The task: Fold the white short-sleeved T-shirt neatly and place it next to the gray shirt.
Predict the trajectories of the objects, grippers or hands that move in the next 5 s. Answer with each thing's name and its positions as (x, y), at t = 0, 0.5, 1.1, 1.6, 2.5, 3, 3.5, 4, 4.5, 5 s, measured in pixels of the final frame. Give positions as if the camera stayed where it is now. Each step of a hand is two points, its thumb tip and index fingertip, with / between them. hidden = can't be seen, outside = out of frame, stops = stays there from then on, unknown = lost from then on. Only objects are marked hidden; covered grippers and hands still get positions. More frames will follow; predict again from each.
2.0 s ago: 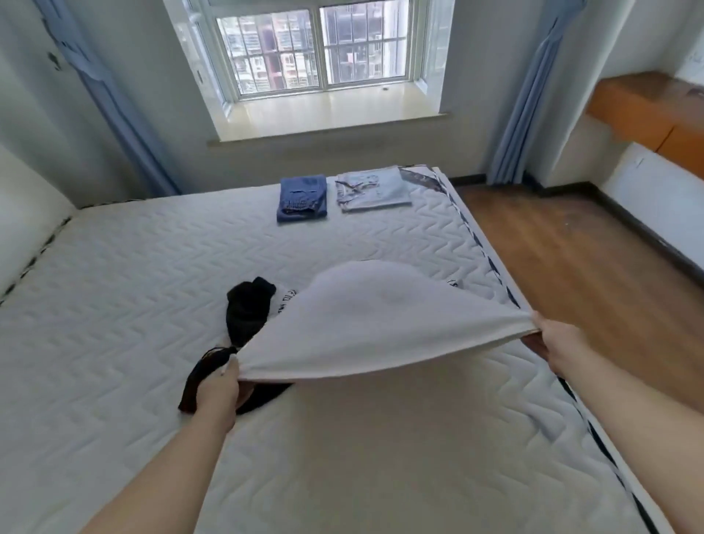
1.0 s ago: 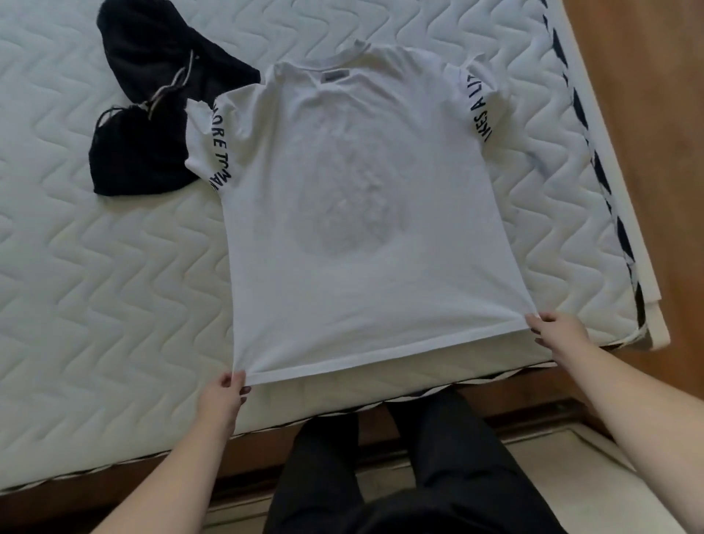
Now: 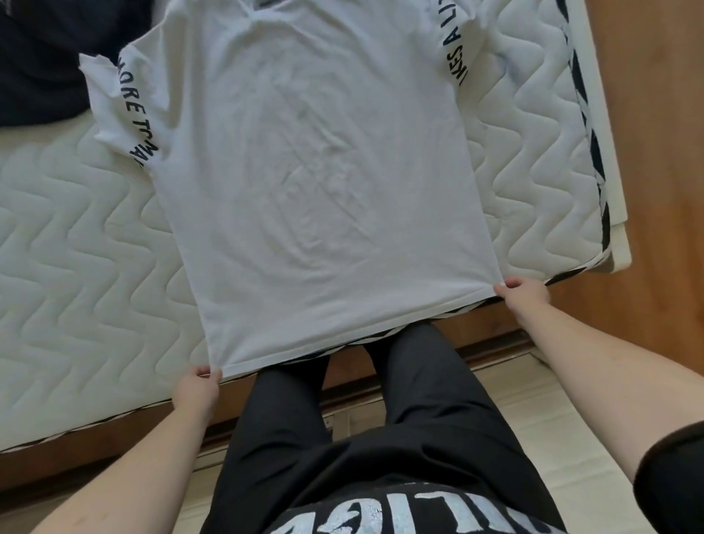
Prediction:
white T-shirt with lettered sleeves: (317, 167) (314, 169) (332, 170) (318, 156) (301, 135) (287, 129) (289, 133) (283, 137) stops
left hand: (219, 371)/(212, 376) (240, 284)/(235, 266) (231, 166)/(226, 140) (230, 177)/(226, 140) (151, 71)/(127, 56) (94, 77)/(83, 87) (117, 139)/(121, 115) (70, 106)/(70, 122) (85, 143)/(100, 167) (107, 171)/(74, 173)
right hand: (495, 287)/(502, 285) (435, 218)/(447, 201) (266, 129)/(276, 97) (193, 63)/(194, 24) (198, 67)/(200, 29) (202, 71)/(193, 31) stops

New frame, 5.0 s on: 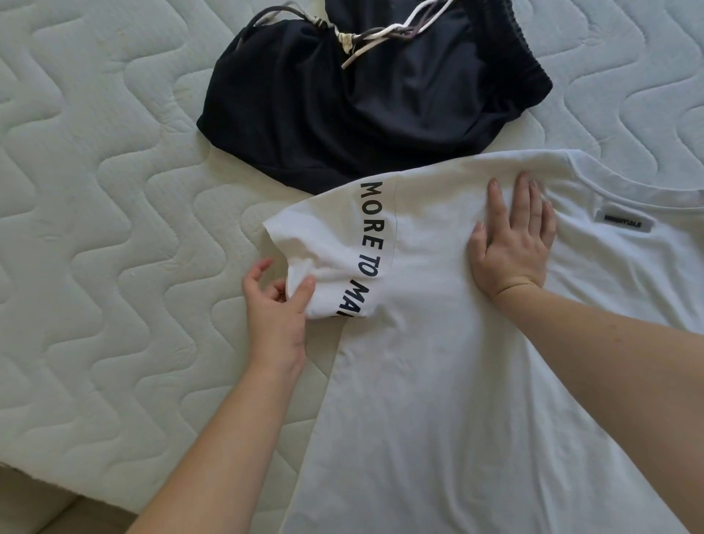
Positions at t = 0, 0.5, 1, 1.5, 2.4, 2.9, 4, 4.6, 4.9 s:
white T-shirt with lettered sleeves: (561, 418) (563, 421) (559, 407) (565, 401) (555, 421) (538, 422) (598, 434) (612, 452) (596, 441)
left hand: (312, 279)/(276, 258) (325, 318)/(324, 316) (420, 242)/(429, 202) (426, 215)/(433, 167) (423, 216)/(431, 171) (526, 286)/(540, 250) outside outside outside
right hand: (483, 223)/(500, 182) (482, 224)/(500, 182) (482, 224)/(500, 182) (481, 225)/(500, 183) (502, 248)/(528, 196) (588, 347)/(617, 311) outside outside outside

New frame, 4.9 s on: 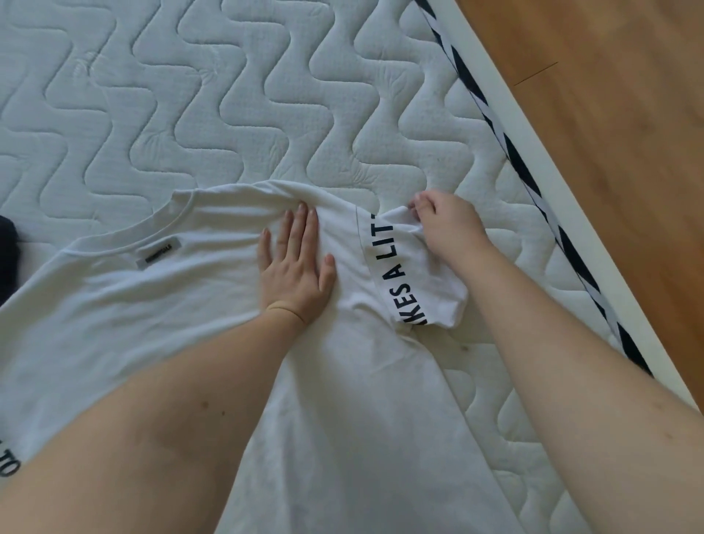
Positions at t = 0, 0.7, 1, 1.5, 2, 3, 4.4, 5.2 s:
white T-shirt with lettered sleeves: (236, 446) (240, 434) (239, 436) (229, 443) (227, 448) (226, 424) (223, 413) (231, 413)
right hand: (413, 196)/(408, 207) (472, 211)/(478, 211) (498, 213)/(484, 211) (411, 332)/(415, 301) (474, 275)/(464, 280) (334, 207)/(348, 201) (247, 180)/(257, 174) (360, 189)/(366, 186)

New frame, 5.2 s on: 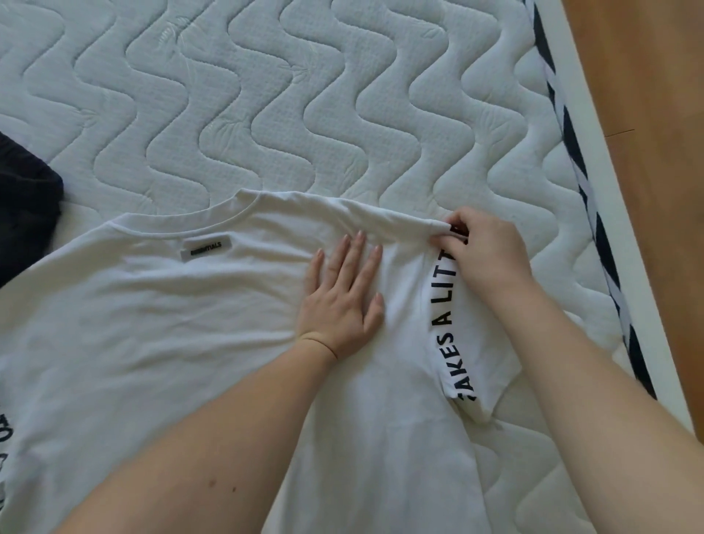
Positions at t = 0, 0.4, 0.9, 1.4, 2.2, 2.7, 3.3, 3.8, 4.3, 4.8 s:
white T-shirt with lettered sleeves: (248, 440) (250, 452) (257, 463) (269, 483) (268, 473) (269, 455) (258, 472) (237, 487) (222, 466) (214, 453)
left hand: (374, 293)/(371, 246) (376, 292)/(372, 243) (378, 291)/(373, 237) (476, 401)/(483, 339) (459, 411)/(474, 379) (458, 396)/(478, 370) (477, 387)/(487, 369) (374, 223)/(416, 261) (317, 236)/(343, 204) (287, 258)/(292, 248)
right hand: (433, 234)/(440, 233) (496, 332)/(522, 307) (493, 364)/(496, 359) (536, 355)/(532, 349) (524, 327)/(553, 313) (511, 313)/(537, 306) (509, 335)/(508, 365) (356, 373)/(362, 330) (267, 352)/(294, 301) (236, 373)/(267, 320)

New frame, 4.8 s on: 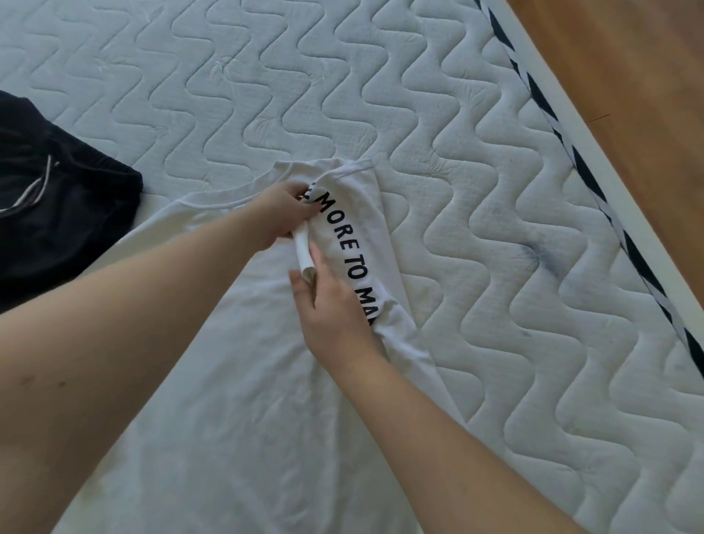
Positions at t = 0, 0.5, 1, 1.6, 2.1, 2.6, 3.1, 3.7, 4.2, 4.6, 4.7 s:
white T-shirt with lettered sleeves: (275, 363) (278, 380) (290, 395) (288, 421) (287, 450) (283, 458) (283, 464) (281, 453) (280, 441) stops
left hand: (320, 205)/(323, 200) (364, 279)/(357, 310) (429, 376)/(419, 366) (466, 477)/(454, 459) (431, 507)/(436, 519) outside (435, 510)/(436, 511) (405, 481)/(405, 476) (390, 436)/(385, 450) (380, 441)/(370, 446) (377, 430)/(371, 442)
right hand: (293, 272)/(311, 241) (414, 360)/(436, 337) (445, 473)/(462, 442) outside outside outside outside outside outside outside outside

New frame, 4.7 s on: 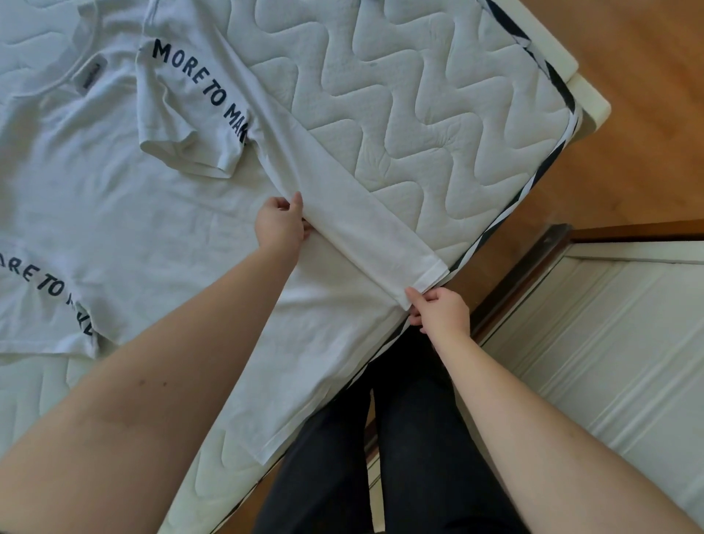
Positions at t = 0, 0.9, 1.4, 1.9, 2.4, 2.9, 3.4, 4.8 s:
white T-shirt with lettered sleeves: (220, 228) (208, 225) (193, 211) (197, 205) (192, 207) (189, 200) (191, 203) (198, 214)
left hand: (294, 194)/(295, 206) (249, 147)/(252, 147) (173, 67)/(152, 55) (134, 29)/(136, 47) (140, 3)/(136, 21) outside/(147, 5) outside (269, 152)/(267, 156)
right hand: (408, 286)/(413, 304) (305, 182)/(305, 178) (249, 161)/(257, 133) (252, 140)/(259, 140) (242, 165)/(269, 158) (251, 174)/(273, 169) (253, 174)/(281, 169) (297, 147)/(316, 152)

